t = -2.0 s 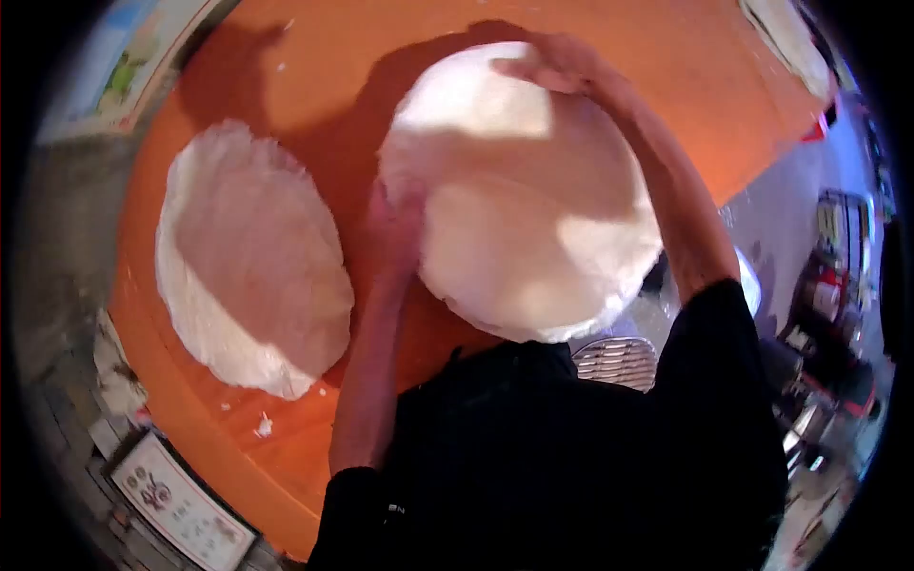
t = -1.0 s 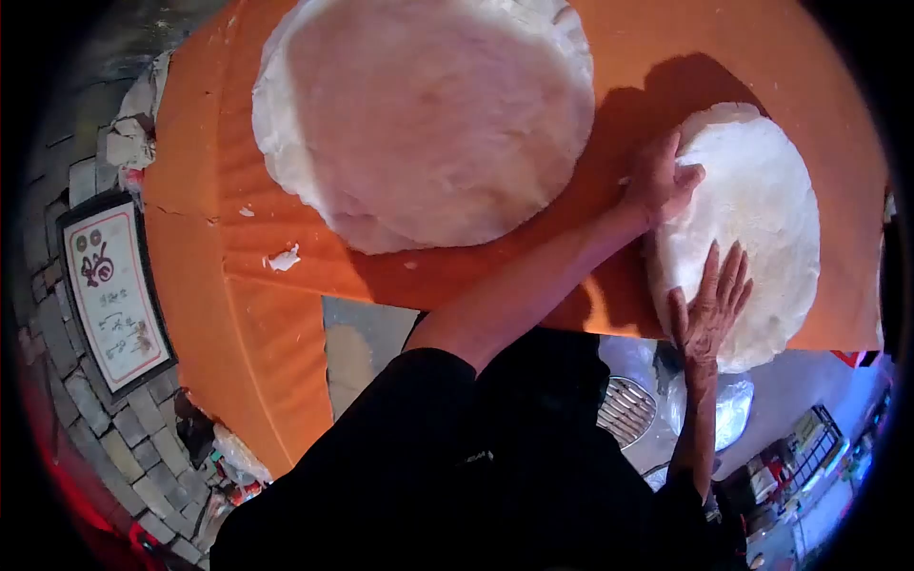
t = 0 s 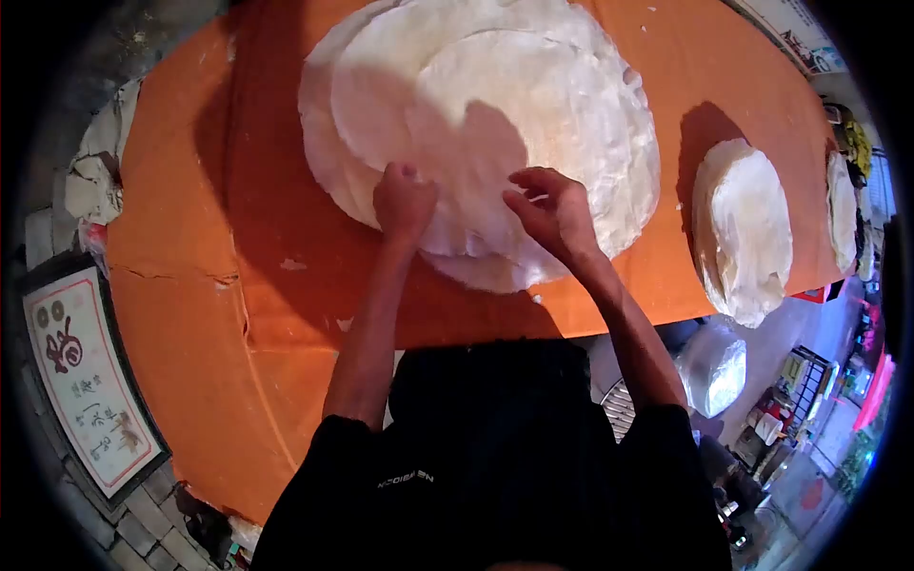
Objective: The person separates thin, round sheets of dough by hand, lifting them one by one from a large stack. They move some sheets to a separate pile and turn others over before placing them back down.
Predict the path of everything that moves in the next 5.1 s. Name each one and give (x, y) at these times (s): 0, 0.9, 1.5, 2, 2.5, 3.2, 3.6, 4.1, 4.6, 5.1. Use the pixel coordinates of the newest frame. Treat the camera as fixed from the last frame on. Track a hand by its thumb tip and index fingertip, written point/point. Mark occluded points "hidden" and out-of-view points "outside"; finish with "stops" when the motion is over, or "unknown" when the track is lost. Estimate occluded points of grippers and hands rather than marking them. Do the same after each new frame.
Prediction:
thin bunch of round dough sheets: (514, 128) (554, 112) (539, 90) (547, 149) (548, 158) (624, 99) (670, 59) (657, 61) (526, 123) (508, 144)
thin round dough sheet: (378, 89) (378, 89) (378, 89) (378, 89) (378, 89) (378, 89) (445, 105) (436, 75) (448, 196) (421, 193)
left hand: (432, 182)/(409, 168) (494, 171)/(488, 152) (425, 202)/(419, 196) (479, 224)/(472, 219) (502, 226)/(508, 224) (457, 206)/(461, 205) (427, 159)/(426, 162) (451, 87)/(443, 70) (464, 237)/(464, 221) (409, 211)/(427, 191)
right hand: (510, 194)/(516, 179) (533, 87)/(524, 86) (514, 106)/(503, 103) (586, 224)/(574, 211) (557, 251)/(554, 233) (624, 147)/(629, 142) (710, 9)/(725, 1) outside/(662, 2) (546, 192)/(546, 192) (469, 198)/(480, 199)

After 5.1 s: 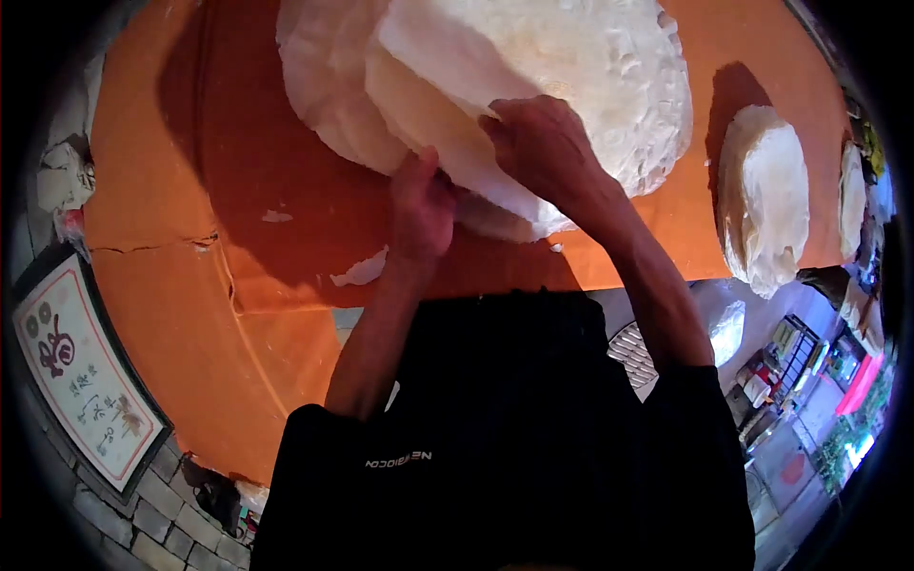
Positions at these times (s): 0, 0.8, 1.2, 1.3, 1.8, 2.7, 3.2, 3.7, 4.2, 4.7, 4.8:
thin bunch of round dough sheets: (528, 74) (531, 81) (714, 75) (765, 79) (536, 84) (745, 67) (568, 65) (568, 75) (568, 85) (570, 76) (571, 78)
thin round dough sheet: (436, 126) (416, 119) (491, 114) (503, 111) (432, 144) hidden hidden hidden hidden hidden hidden
thin round dough sheet: hidden hidden hidden hidden hidden (562, 94) (562, 94) (517, 131) hidden hidden hidden
left hand: (415, 149)/(437, 124) (442, 129)/(436, 115) (427, 164)/(427, 150) (424, 164)/(421, 150) (409, 177)/(432, 167) (452, 157)/(453, 148) (497, 147)/(491, 154) (489, 128)/(504, 121) (503, 112)/(511, 106) (495, 101)/(509, 95) (491, 104)/(503, 95)
right hand: (492, 133)/(504, 134) (479, 153)/(485, 142) (796, 41)/(799, 46) unknown

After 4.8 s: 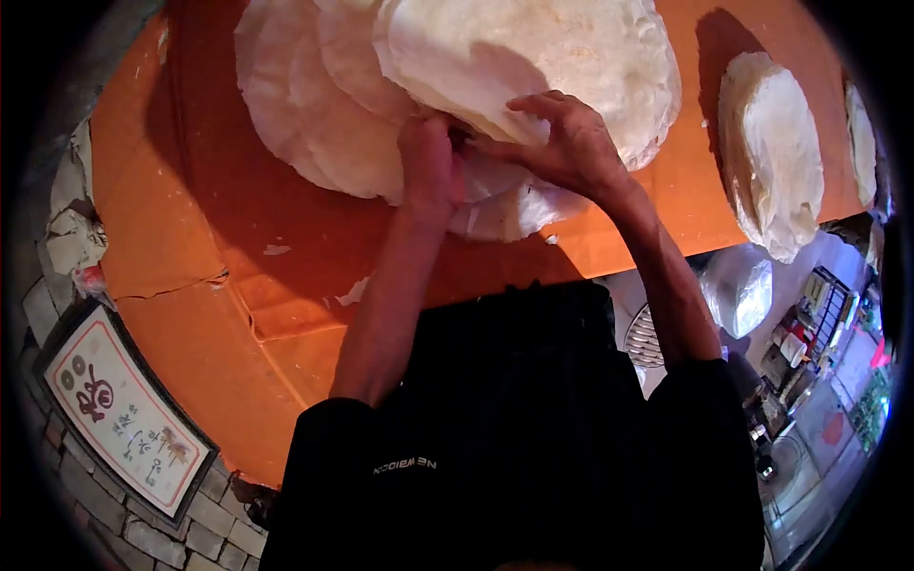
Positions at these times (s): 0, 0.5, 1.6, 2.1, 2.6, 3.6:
thin bunch of round dough sheets: (524, 63) (573, 52) (522, 81) (522, 98) outside (459, 83)
thin round dough sheet: (357, 57) (506, 98) (420, 156) hidden hidden hidden
thin round dough sheet: hidden hidden (330, 103) (330, 103) (434, 88) (376, 155)
left hand: (449, 108)/(461, 94) (491, 108)/(501, 99) (421, 181)/(444, 171) (421, 178)/(452, 165) (383, 203)/(377, 193) (404, 198)/(414, 182)
right hand: (501, 148)/(516, 104) (620, 69)/(626, 44) (502, 190)/(507, 184) (483, 217)/(492, 193) outside (451, 186)/(459, 176)

